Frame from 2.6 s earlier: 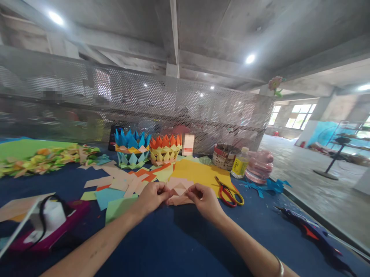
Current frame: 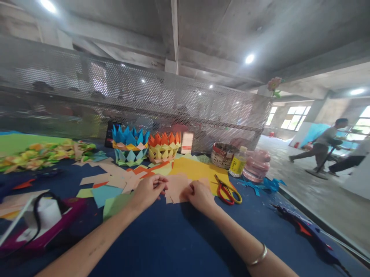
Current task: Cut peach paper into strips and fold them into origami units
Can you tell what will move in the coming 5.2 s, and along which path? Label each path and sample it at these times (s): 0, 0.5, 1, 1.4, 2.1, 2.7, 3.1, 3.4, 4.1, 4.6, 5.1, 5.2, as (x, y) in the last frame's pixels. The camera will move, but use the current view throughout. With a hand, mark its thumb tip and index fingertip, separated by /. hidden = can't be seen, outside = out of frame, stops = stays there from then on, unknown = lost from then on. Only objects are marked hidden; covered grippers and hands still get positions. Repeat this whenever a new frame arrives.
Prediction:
left hand: (167, 183)/(167, 182) (169, 181)/(167, 177) (170, 179)/(169, 175) (172, 184)/(170, 184) (181, 189)/(181, 182) (180, 188)/(181, 186) (180, 189)/(181, 186) (180, 189)/(181, 187) (182, 193)/(183, 189) (184, 199)/(184, 196) (181, 200)/(181, 198) (181, 199)/(180, 197)
right hand: (188, 191)/(190, 191) (190, 189)/(191, 195) (193, 185)/(190, 189) (194, 185)/(190, 171) (188, 184)/(191, 184) (186, 185)/(195, 194) (187, 185)/(195, 195) (186, 185)/(194, 196) (186, 187)/(189, 196) (187, 186)/(189, 195) (179, 194)/(184, 186) (180, 194)/(185, 185)

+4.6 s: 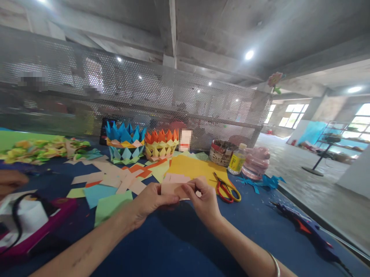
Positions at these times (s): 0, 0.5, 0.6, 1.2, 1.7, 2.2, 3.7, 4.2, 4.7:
peach paper square: (175, 191) (175, 188) (175, 188) (177, 185) (177, 187) (174, 188) (171, 183) (175, 182) (177, 183)
left hand: (182, 198)/(182, 195) (179, 199)/(178, 197) (178, 198)/(178, 196) (173, 193)/(164, 194) (170, 195)/(161, 196) (169, 177)/(170, 181) (174, 191)/(174, 192) (177, 191)/(179, 187) (181, 192)/(182, 190)
right hand: (185, 185)/(187, 193) (177, 193)/(182, 185) (178, 193)/(183, 184) (186, 189)/(188, 178) (183, 191)/(188, 180) (184, 192)/(184, 182) (179, 203)/(169, 195) (177, 193)/(178, 195) (180, 190)/(182, 196)

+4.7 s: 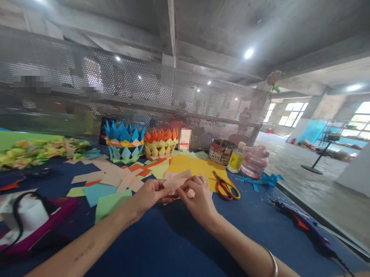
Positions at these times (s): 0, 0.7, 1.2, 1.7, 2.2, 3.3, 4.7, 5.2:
peach paper square: (176, 182) (177, 182) (177, 180) (179, 180) (179, 180) (179, 180) (185, 172) (176, 176)
left hand: (180, 189)/(181, 188) (180, 191)/(182, 189) (179, 190)/(179, 187) (178, 188)/(179, 184) (180, 188)/(180, 185) (178, 190)/(176, 190) (173, 185)/(173, 180) (168, 186)/(179, 186)
right hand: (179, 188)/(182, 194) (180, 187)/(183, 192) (182, 185)/(192, 175) (176, 185)/(179, 191) (177, 186)/(178, 192) (177, 187)/(177, 192) (186, 180)/(185, 184) (181, 183)/(185, 190)

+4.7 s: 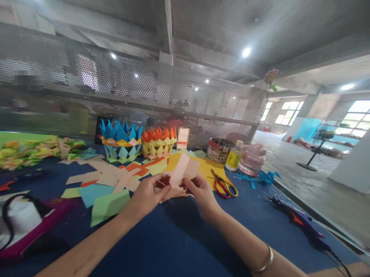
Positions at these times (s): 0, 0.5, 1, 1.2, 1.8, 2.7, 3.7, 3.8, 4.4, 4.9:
peach paper square: (183, 171) (174, 175) (171, 176) (171, 176) (171, 176) (171, 176) (173, 177) (173, 178) (172, 177) (175, 175)
left hand: (171, 185)/(172, 179) (166, 185)/(177, 185) (175, 192)/(175, 193) (174, 187)/(174, 187) (173, 186)/(170, 188) (174, 186)/(168, 189) (175, 187)/(170, 188) (175, 187)/(171, 185) (173, 181)/(164, 163) (176, 184)/(176, 187)
right hand: (184, 178)/(183, 183) (179, 182)/(183, 188) (177, 186)/(182, 190) (176, 188)/(182, 191) (172, 191)/(180, 193) (172, 191)/(181, 191) (171, 196)/(176, 188) (171, 196)/(177, 188) (171, 196)/(178, 188) (173, 190)/(180, 181)

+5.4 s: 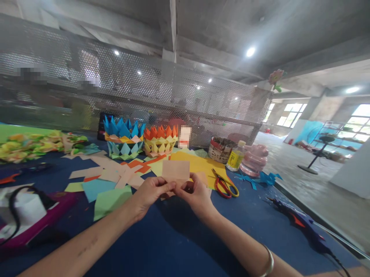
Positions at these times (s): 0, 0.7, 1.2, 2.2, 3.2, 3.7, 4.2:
peach paper square: (176, 173) (177, 174) (177, 174) (177, 174) (179, 182) (173, 183) (173, 183)
left hand: (179, 183)/(177, 187) (179, 184)/(178, 188) (182, 187)/(181, 191) (182, 188)/(179, 194) (175, 187)/(168, 191) (167, 173)/(165, 175) (170, 177)/(172, 175)
right hand: (175, 186)/(183, 176) (181, 182)/(182, 183) (181, 182)/(183, 185) (181, 182)/(183, 184) (189, 177)/(191, 166) (184, 191)/(175, 185) (174, 195)/(169, 185)

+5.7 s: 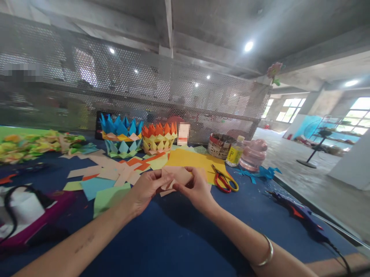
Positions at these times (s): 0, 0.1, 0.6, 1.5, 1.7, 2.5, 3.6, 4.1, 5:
peach paper square: (176, 177) (177, 175) (177, 173) (177, 173) (177, 173) (177, 173) (171, 169) (176, 178) (178, 175)
left hand: (176, 176)/(174, 179) (178, 179)/(177, 179) (177, 180)/(176, 179) (176, 178)/(175, 179) (176, 179)/(175, 180) (177, 180)/(171, 185) (170, 174)/(168, 174) (172, 180)/(169, 179) (175, 182)/(171, 183)
right hand: (175, 184)/(182, 171) (176, 182)/(183, 170) (179, 178)/(184, 170) (177, 181)/(183, 171) (177, 181)/(182, 171) (176, 183)/(181, 172) (188, 183)/(188, 164) (184, 187)/(174, 178) (178, 182)/(184, 183)

